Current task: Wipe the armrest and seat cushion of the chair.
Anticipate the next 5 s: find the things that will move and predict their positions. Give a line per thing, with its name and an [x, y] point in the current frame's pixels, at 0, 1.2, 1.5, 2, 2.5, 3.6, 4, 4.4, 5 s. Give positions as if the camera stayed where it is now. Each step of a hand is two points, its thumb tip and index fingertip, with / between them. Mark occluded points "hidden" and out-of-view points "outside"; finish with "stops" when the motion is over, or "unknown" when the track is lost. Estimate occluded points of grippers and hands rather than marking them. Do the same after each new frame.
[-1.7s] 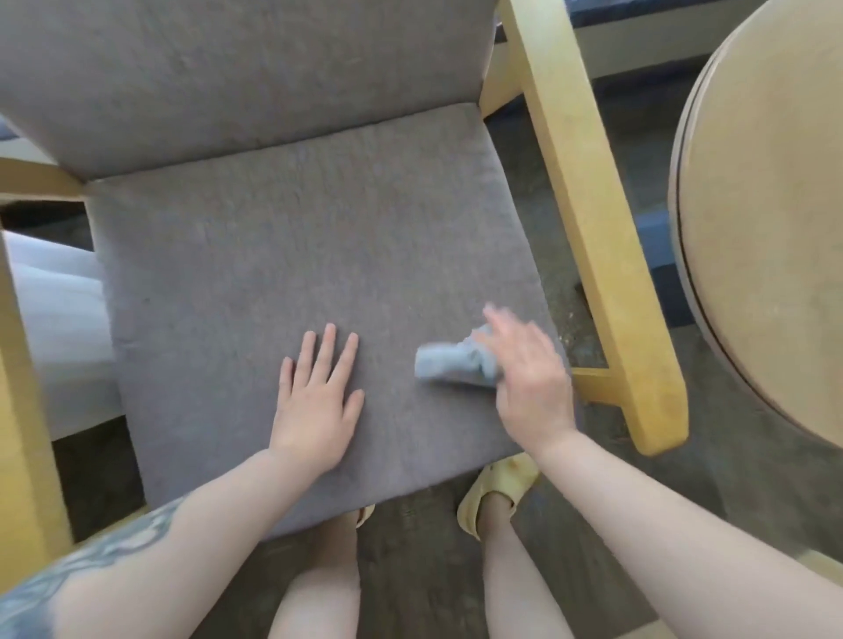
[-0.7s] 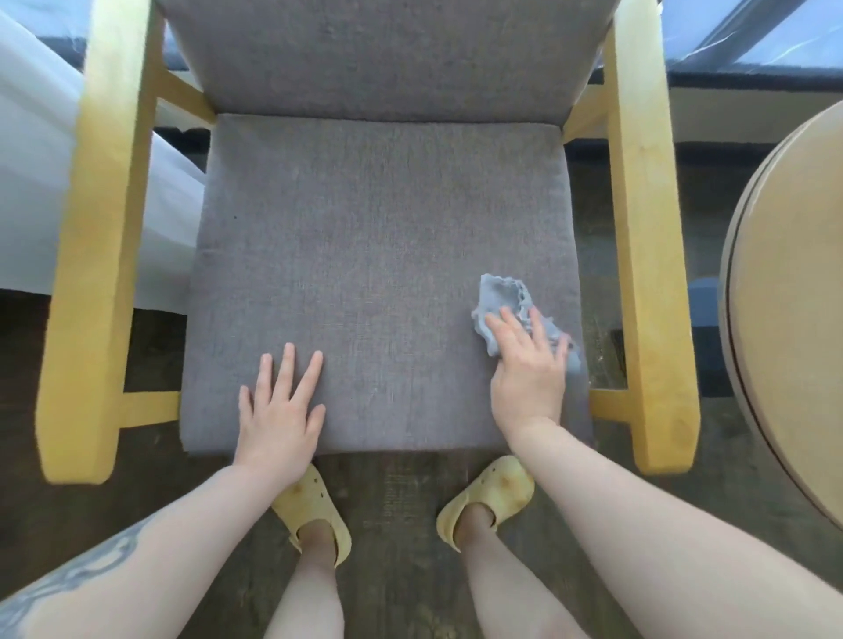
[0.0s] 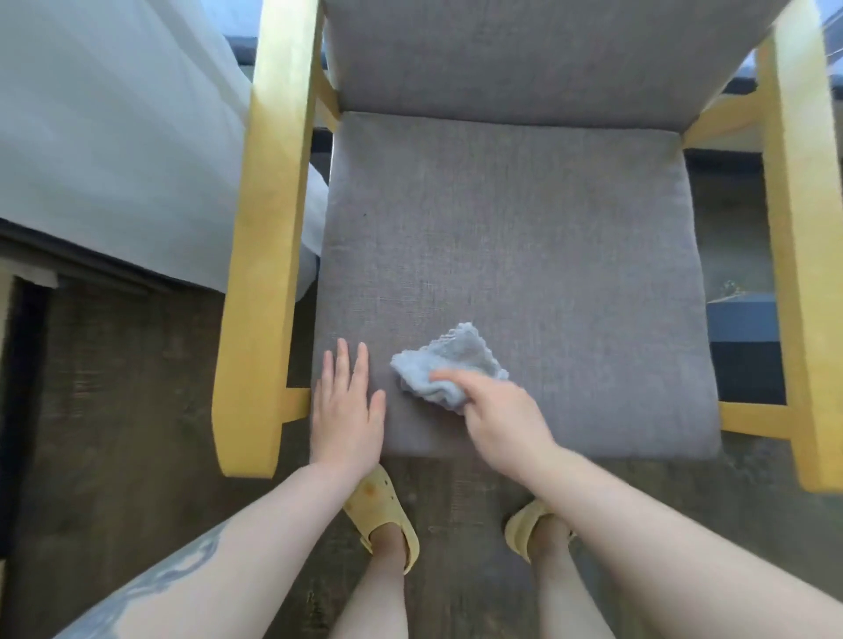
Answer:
light blue cleaning cloth: [448, 365] [662, 365] [616, 410] outside outside outside outside outside outside
left hand: [375, 382]/[353, 337] [463, 392]/[448, 350] [558, 399]/[538, 357] [833, 356]/[820, 303] [817, 263]/[825, 215] [796, 231]/[822, 175] [773, 224]/[819, 174] [775, 214]/[823, 176] [839, 46]/outside
right hand: [480, 393]/[437, 366] [715, 420]/[688, 361] [620, 443]/[582, 409] outside/[842, 405] outside [830, 455]/[834, 398] [811, 425]/[838, 371] [830, 390]/[835, 336] [820, 285]/outside

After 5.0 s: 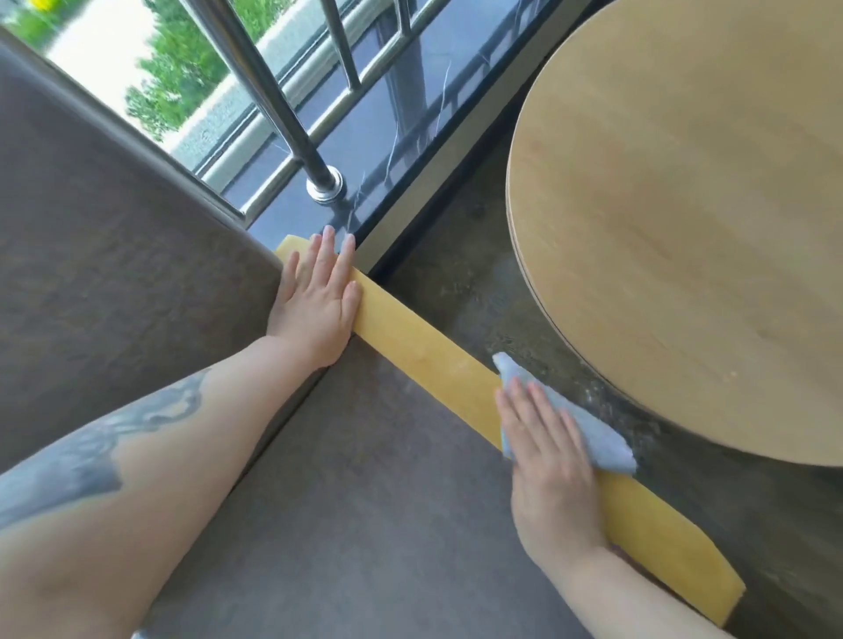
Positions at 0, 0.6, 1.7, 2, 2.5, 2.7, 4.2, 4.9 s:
light blue cleaning cloth: [569, 416] [577, 424] [471, 396] [549, 460] [575, 484] [666, 478] [594, 462] [620, 519]
left hand: [353, 275]/[347, 230] [355, 283]/[321, 237] [403, 335]/[359, 290] [428, 351]/[381, 306] [479, 390]/[438, 336] [476, 397]/[442, 339] [522, 422]/[468, 369] [525, 424]/[470, 370]
right hand: [536, 447]/[513, 387] [586, 488]/[535, 439] [479, 462]/[440, 417] [555, 550]/[522, 478] [544, 565]/[532, 488] [635, 547]/[645, 469] [612, 542]/[563, 485] [641, 622]/[586, 545]

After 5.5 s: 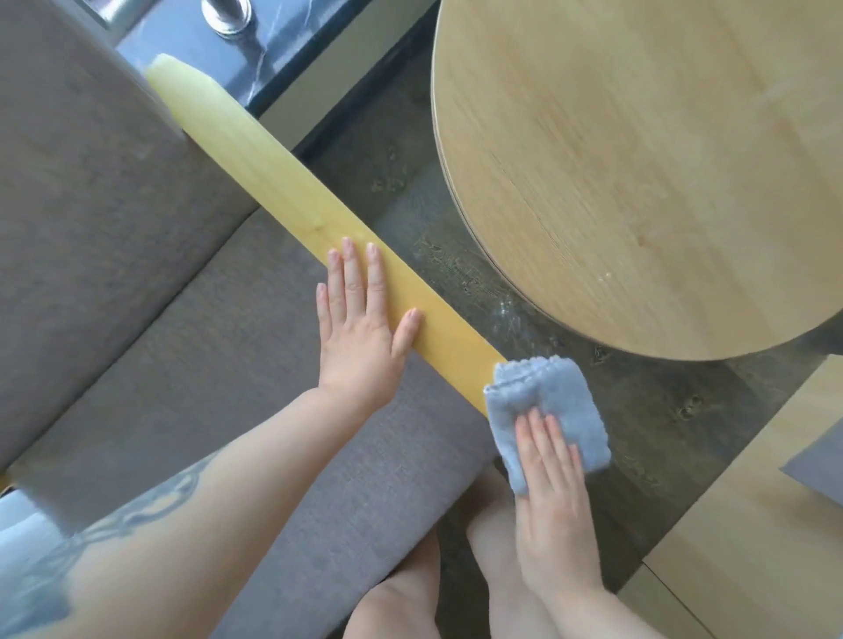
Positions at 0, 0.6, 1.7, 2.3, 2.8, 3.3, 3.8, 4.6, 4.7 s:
light blue cleaning cloth: [547, 412] [405, 279] [378, 278] [230, 89] [212, 51] [280, 138] [450, 337] [527, 401] [551, 401]
left hand: [413, 305]/[368, 244] [331, 249]/[266, 196] [267, 192]/[239, 136] [203, 127]/[182, 87] [192, 105]/[158, 66] [241, 137]/[202, 100] [365, 244]/[309, 191] [445, 315]/[400, 268] [455, 325]/[410, 280]
right hand: [529, 485]/[519, 415] [400, 359]/[368, 299] [391, 355]/[352, 304] [237, 184]/[186, 111] [213, 133]/[176, 70] [271, 226]/[241, 158] [439, 414]/[420, 355] [513, 476]/[497, 415] [538, 468]/[524, 407]

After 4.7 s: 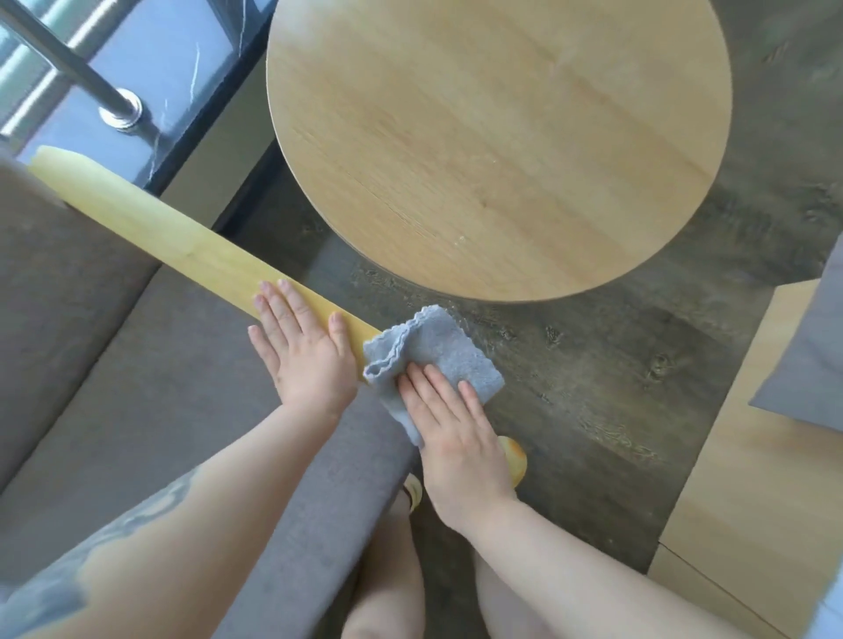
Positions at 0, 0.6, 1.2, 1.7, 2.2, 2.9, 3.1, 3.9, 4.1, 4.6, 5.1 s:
light blue cleaning cloth: [432, 362] [416, 348] [415, 341] [398, 342] [368, 339] [366, 331] [291, 280] [125, 195] [63, 150] [334, 336] [405, 353]
left hand: [327, 312]/[277, 281] [329, 312]/[279, 283] [296, 315]/[272, 271] [290, 312]/[259, 263] [274, 302]/[249, 251] [244, 275]/[208, 222] [222, 267]/[202, 218] [102, 226]/[92, 194] [45, 206]/[58, 182] [250, 300]/[224, 258] [342, 276]/[299, 250]
right hand: [430, 428]/[410, 374] [423, 421]/[396, 368] [426, 352]/[400, 344] [416, 386]/[403, 325] [356, 399]/[341, 352] [362, 409]/[338, 338] [266, 323]/[272, 269] [147, 226]/[106, 172] [93, 187]/[39, 151] [349, 400]/[303, 372] [443, 379]/[398, 334]

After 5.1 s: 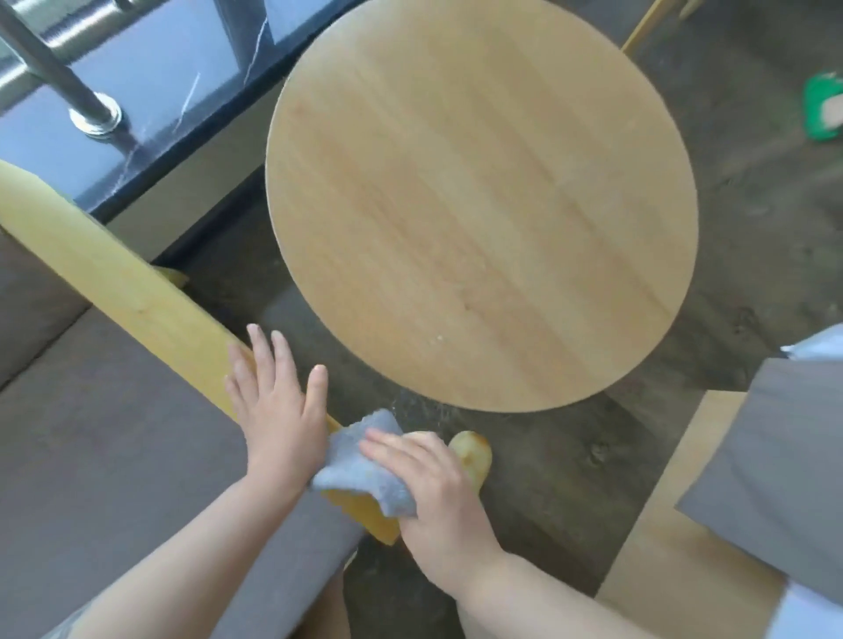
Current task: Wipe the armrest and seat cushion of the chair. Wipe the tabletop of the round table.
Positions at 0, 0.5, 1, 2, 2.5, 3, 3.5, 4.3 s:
light blue cleaning cloth: [365, 461] [522, 355] [475, 348] [501, 308] [518, 298] [542, 280] [566, 281] [625, 365]
left hand: [312, 362]/[270, 325] [398, 331]/[361, 287] [386, 334]/[361, 288] [364, 293]/[328, 255] [352, 280]/[319, 244] [354, 282]/[319, 249] [355, 279]/[319, 245] [457, 308]/[431, 268]
right hand: [400, 495]/[361, 442] [500, 405]/[501, 352] [455, 399]/[452, 345] [469, 351]/[479, 300] [482, 334]/[496, 285] [503, 312]/[518, 263] [522, 311]/[541, 264] [588, 386]/[609, 343]

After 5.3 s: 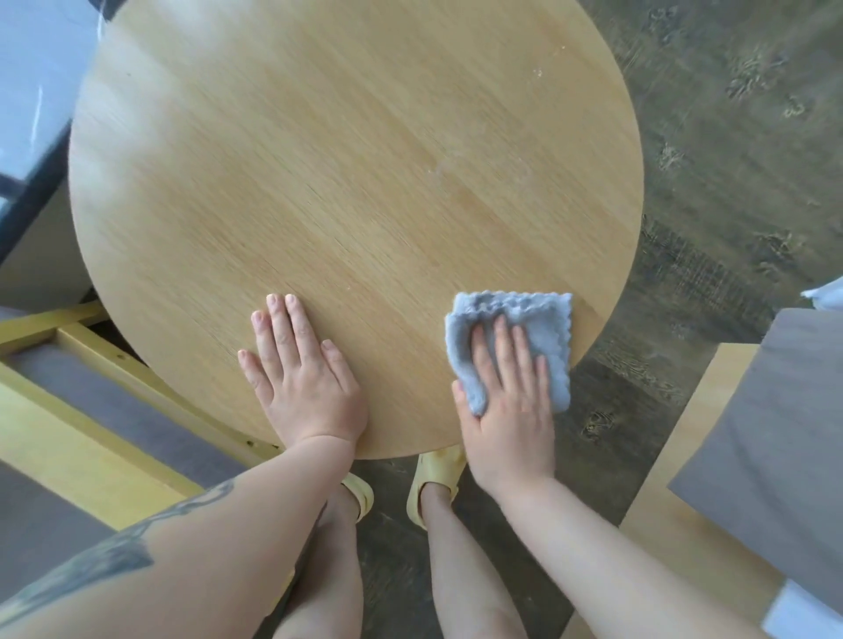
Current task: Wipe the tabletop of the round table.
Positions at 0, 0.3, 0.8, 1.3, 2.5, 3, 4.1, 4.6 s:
light blue cleaning cloth: [510, 345] [561, 335] [489, 366] [464, 330] [507, 272] [561, 231] [486, 281] [517, 215]
left hand: [320, 345]/[282, 300] [319, 342]/[281, 298] [374, 363]/[360, 309] [381, 331]/[349, 288] [443, 338]/[390, 318] [444, 338]/[390, 318] [420, 314]/[377, 280] [423, 316]/[377, 280]
right hand: [462, 380]/[485, 323] [506, 361]/[538, 309] [424, 422]/[465, 354] [460, 402]/[428, 352] [516, 330]/[480, 291] [561, 292]/[532, 249] [500, 348]/[453, 316] [505, 270]/[481, 217]

